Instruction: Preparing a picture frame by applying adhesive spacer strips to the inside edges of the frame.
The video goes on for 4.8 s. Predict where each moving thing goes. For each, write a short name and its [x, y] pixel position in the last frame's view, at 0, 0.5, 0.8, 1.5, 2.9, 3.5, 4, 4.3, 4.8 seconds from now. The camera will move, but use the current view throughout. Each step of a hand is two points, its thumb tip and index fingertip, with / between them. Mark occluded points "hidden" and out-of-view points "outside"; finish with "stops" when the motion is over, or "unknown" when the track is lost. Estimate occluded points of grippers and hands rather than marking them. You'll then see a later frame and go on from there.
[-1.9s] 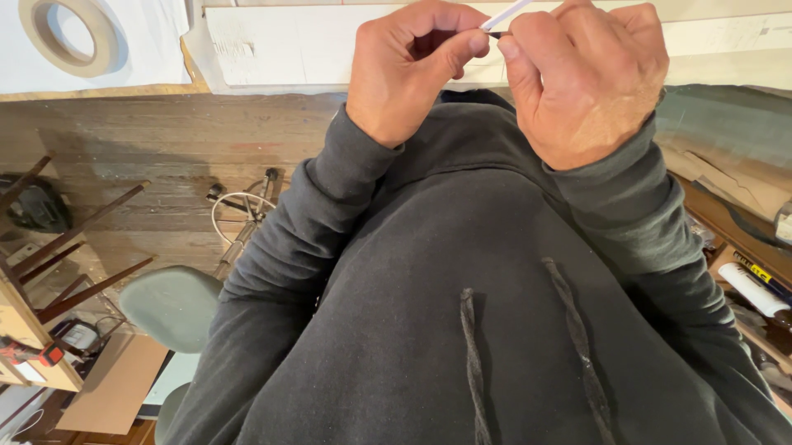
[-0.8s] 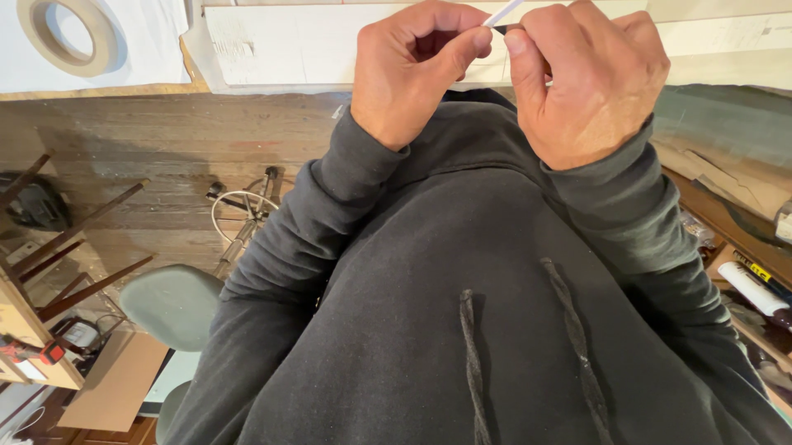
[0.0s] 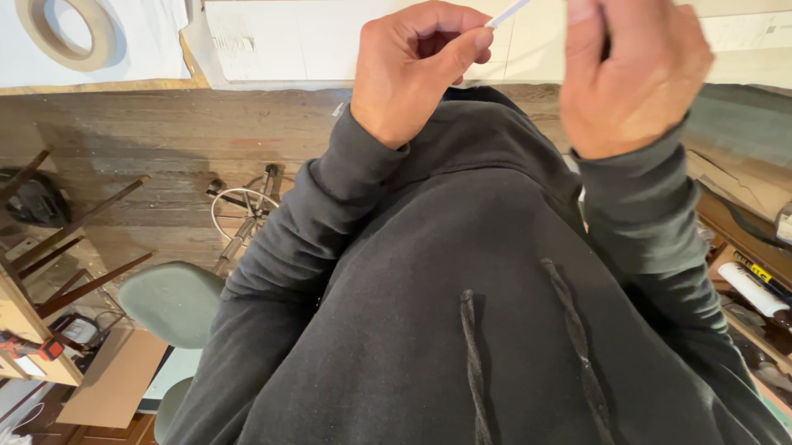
white spacer strip: [507, 12] [497, 11] [496, 12] [499, 11] [491, 19] [493, 16] [552, 32] [511, 49] outside
black and orange utility knife: [538, 42] [558, 53] [562, 74] [513, 29] [505, 50] [585, 80] [597, 89] [558, 94] [568, 37]
left hand: [481, 33]/[487, 29] [481, 31]/[487, 15] [479, 35]/[487, 11] [479, 29]/[476, 23] [483, 46]/[463, 11] [456, 57]/[435, 48] [484, 93]/[466, 47] [560, 54]/[558, 26] [486, 7]/outside
right hand: [582, 23]/[577, 19] [539, 54]/[545, 42] [529, 47]/[535, 28] [538, 48]/[544, 48] [532, 67]/[541, 75] [556, 90]/[576, 78] [598, 10]/[584, 25] [531, 34]/[528, 33] [595, 48]/[573, 55]

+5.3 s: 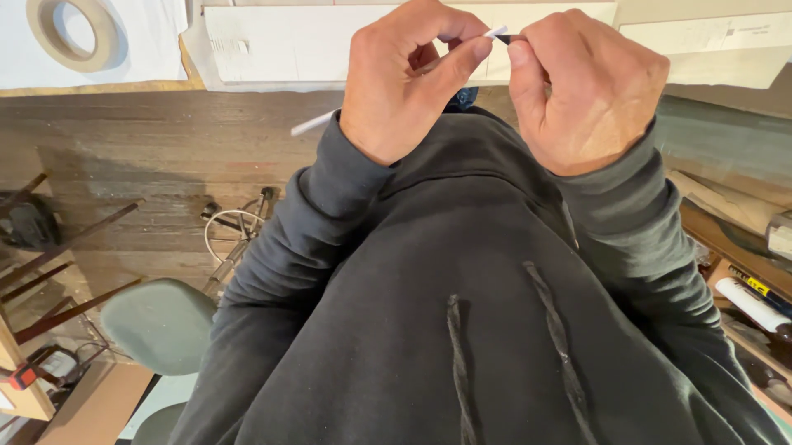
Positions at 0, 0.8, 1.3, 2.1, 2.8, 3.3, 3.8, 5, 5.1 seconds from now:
white spacer strip: [402, 80] [410, 77] [408, 79] [424, 85] [216, 192] [262, 130] [440, 66] [374, 19] [370, 10]
black and orange utility knife: [510, 40] [505, 49] [507, 45] [505, 59] [660, 94] [697, 49] [726, 14] stops
left hand: [482, 46]/[473, 40] [480, 45]/[474, 41] [482, 46]/[476, 42] [487, 55]/[477, 5] [337, 74]/[328, 76] [209, 116]/[212, 119] unknown
right hand: [531, 53]/[538, 56] [520, 63]/[533, 65] [525, 61]/[536, 61] [521, 72]/[531, 72] [548, 88]/[557, 87] unknown

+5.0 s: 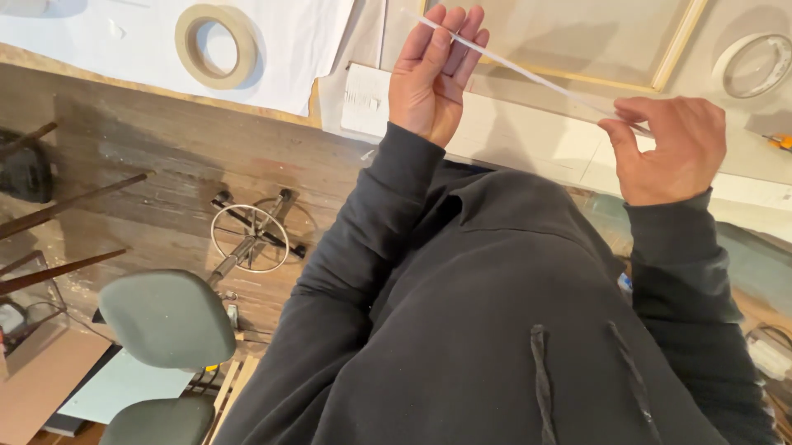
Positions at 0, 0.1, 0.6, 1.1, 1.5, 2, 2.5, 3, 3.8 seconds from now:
white spacer strip: [535, 78] [532, 70] [595, 35] [552, 44] [547, 55] [554, 56] [560, 67] [565, 69] [583, 63]
left hand: [437, 36]/[442, 7] [434, 34]/[439, 3] [392, 63]/[368, 26] [423, 63]/[416, 13] [428, 65]/[431, 36] [459, 61]/[453, 53] [463, 61]/[458, 60] [526, 71]/[521, 65] [551, 66]/[545, 60]
right hand: [617, 134]/[627, 129] [621, 132]/[627, 124] [729, 82]/[717, 69] [681, 61]/[671, 58] [651, 59]/[644, 57] [654, 62]/[646, 59] [640, 73]/[631, 71] [629, 76]/[623, 71] [712, 91]/[718, 82]

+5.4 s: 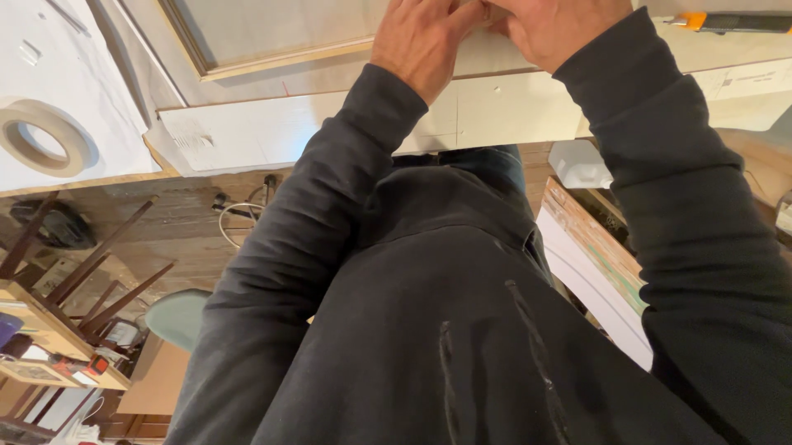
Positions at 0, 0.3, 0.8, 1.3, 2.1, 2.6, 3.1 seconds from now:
left hand: [466, 22]/[482, 10] [465, 23]/[476, 14] [448, 31]/[443, 27] [439, 37]/[437, 35] [240, 82]/[230, 90] [208, 87]/[192, 91] [199, 83]/[187, 83]
right hand: [501, 20]/[500, 1] [502, 10]/[500, 1] [496, 36]/[497, 23] [479, 38]/[484, 41] [480, 41]/[493, 43] [373, 56]/[384, 57] [419, 35]/[435, 38]

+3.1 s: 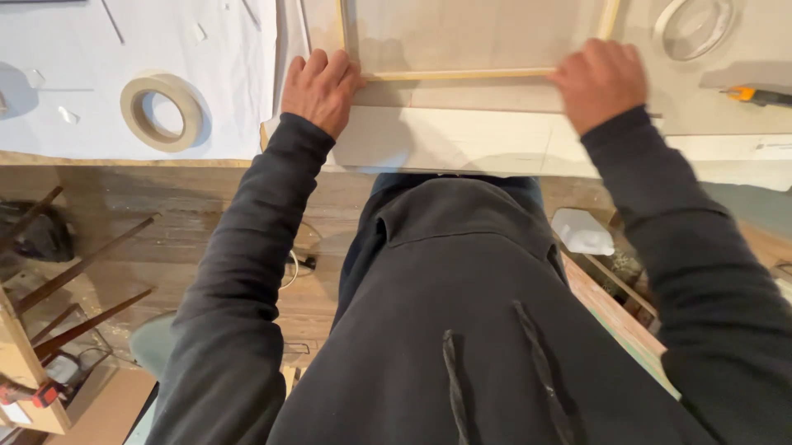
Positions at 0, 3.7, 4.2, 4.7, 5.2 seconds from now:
white spacer strip: [303, 25] [303, 25] [303, 25] [303, 25] outside
wooden picture frame: [476, 35] outside outside [507, 40] [507, 40]
left hand: [360, 80]/[350, 77] [525, 21]/[510, 20] [458, 69]/[452, 59] [312, 37]/[300, 48] outside

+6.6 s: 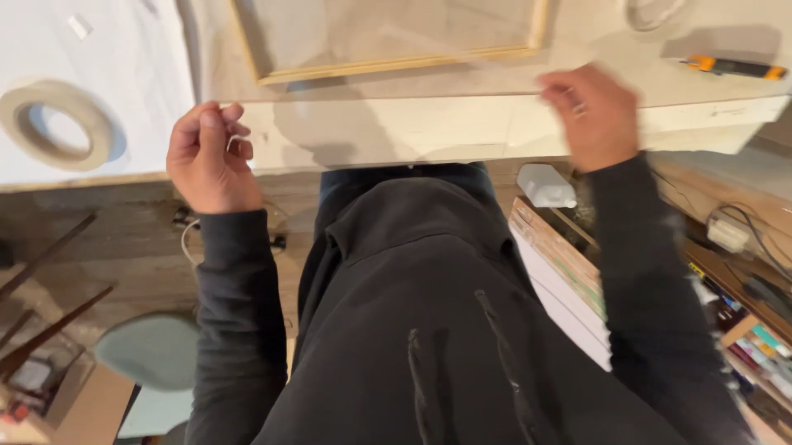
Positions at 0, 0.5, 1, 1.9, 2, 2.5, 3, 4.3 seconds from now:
white spacer strip: [476, 59] [396, 46] [401, 53] [404, 73] [410, 73] [415, 104] [459, 143] [404, 123]
black and orange utility knife: [736, 68] [736, 68] [736, 68] [736, 68] [736, 68] [736, 68] [736, 68] [661, 145]
left hand: [214, 111]/[218, 105] [260, 96]/[222, 62] [257, 89]/[244, 72] [256, 90]/[258, 87] [257, 90]/[260, 87] [292, 97]/[287, 74] [446, 141]/[466, 126] [417, 142]/[429, 132]
right hand: [544, 94]/[544, 86] [441, 46]/[436, 42] [402, 56]/[398, 49] [540, 72]/[537, 64] [540, 77]/[539, 70] [550, 81]/[557, 81] [580, 122]/[587, 115] [665, 143]/[655, 144]

